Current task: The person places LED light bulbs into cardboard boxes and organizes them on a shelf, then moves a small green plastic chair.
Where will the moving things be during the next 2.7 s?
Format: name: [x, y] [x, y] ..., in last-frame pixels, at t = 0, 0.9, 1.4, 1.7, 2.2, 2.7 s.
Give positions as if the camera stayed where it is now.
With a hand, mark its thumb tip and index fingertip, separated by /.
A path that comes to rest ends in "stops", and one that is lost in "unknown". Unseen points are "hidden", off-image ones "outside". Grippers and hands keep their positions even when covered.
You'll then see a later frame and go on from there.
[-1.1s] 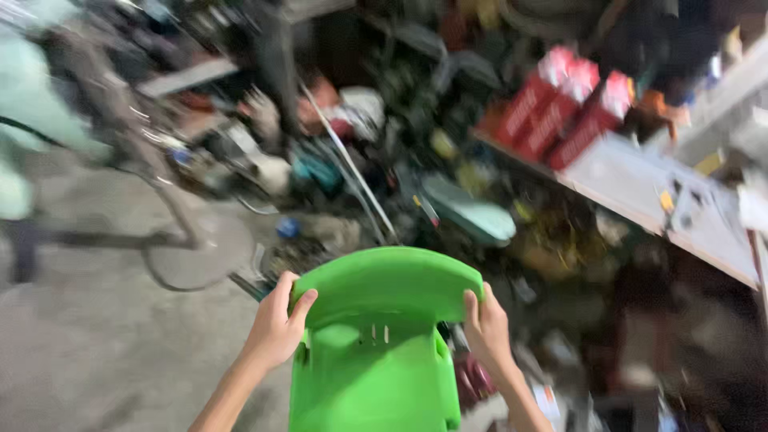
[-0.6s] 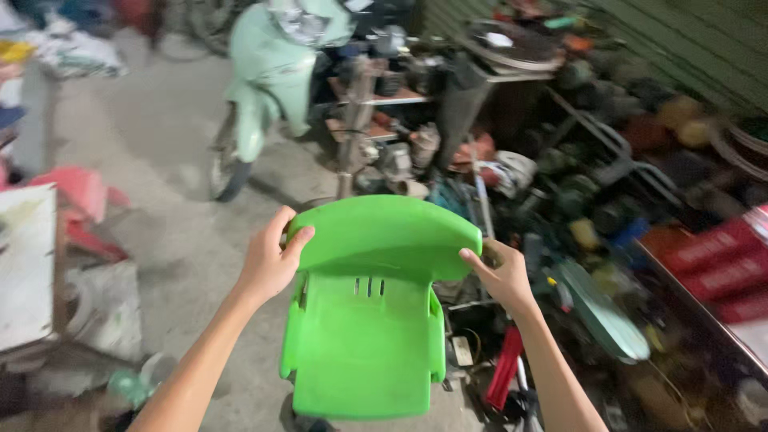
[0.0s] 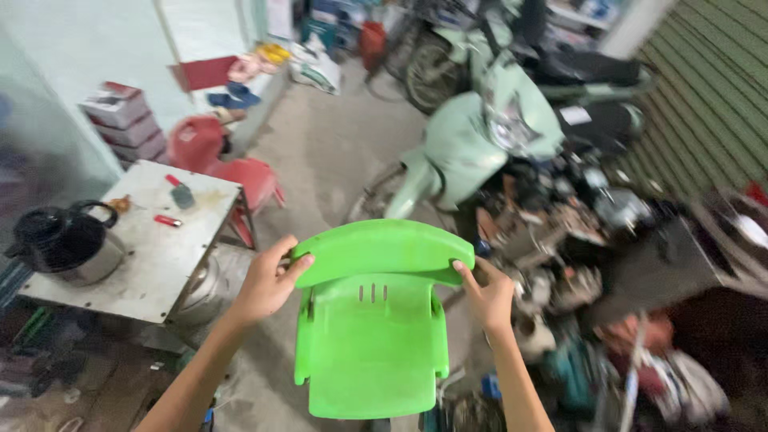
small green plastic chair: [373, 312] [300, 177] [273, 213] [274, 228] [276, 247] [254, 249]
left hand: [312, 255]/[299, 253] [231, 166]/[225, 167] [207, 199]/[199, 203] [215, 225]/[207, 228] [221, 249]/[213, 255] [208, 249]/[190, 253]
right hand: [459, 261]/[469, 255] [338, 125]/[343, 124] [298, 154]/[301, 155] [288, 176]/[291, 178] [289, 201]/[290, 202] [268, 195]/[271, 192]

